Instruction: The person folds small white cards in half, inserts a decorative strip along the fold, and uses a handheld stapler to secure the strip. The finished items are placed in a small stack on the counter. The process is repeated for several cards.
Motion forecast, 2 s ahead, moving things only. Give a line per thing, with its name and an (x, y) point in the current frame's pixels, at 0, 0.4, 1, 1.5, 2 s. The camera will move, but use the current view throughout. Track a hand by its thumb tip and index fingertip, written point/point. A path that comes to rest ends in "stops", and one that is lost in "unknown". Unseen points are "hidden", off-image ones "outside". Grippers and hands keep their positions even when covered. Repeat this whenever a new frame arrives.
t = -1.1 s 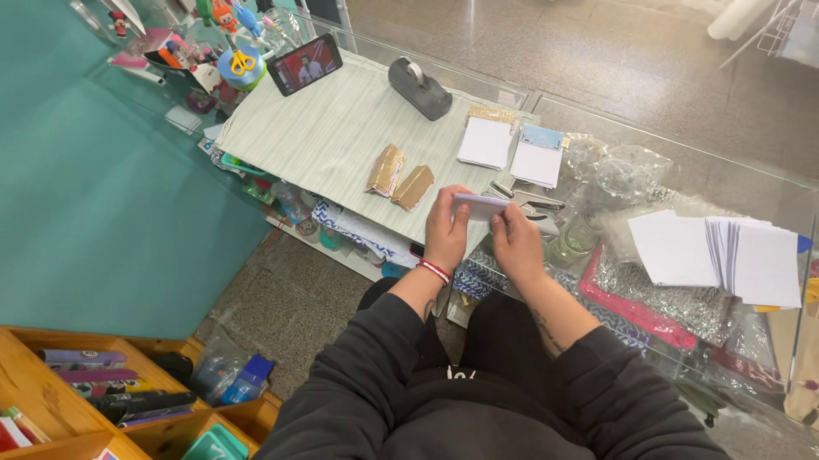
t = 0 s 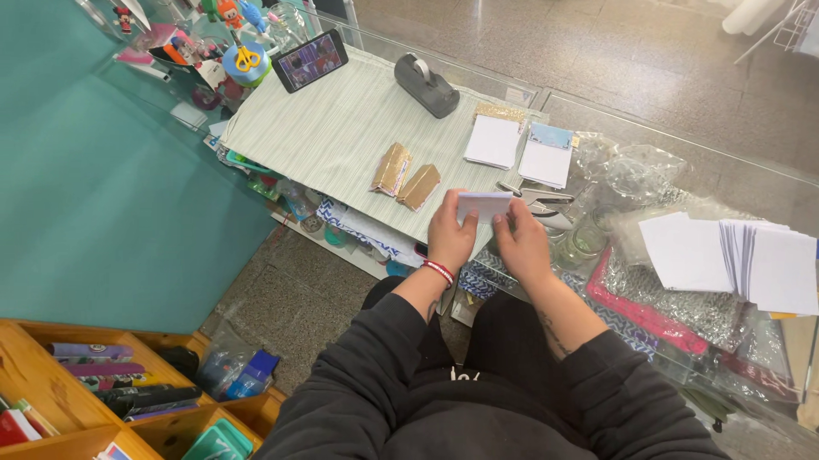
brown decorative strip: (418, 185) (418, 185) (423, 181) (426, 181) (447, 162)
left hand: (473, 214)/(467, 196) (454, 194)/(452, 181) (414, 187)/(421, 177) (427, 197)/(419, 178) (455, 174)/(450, 148)

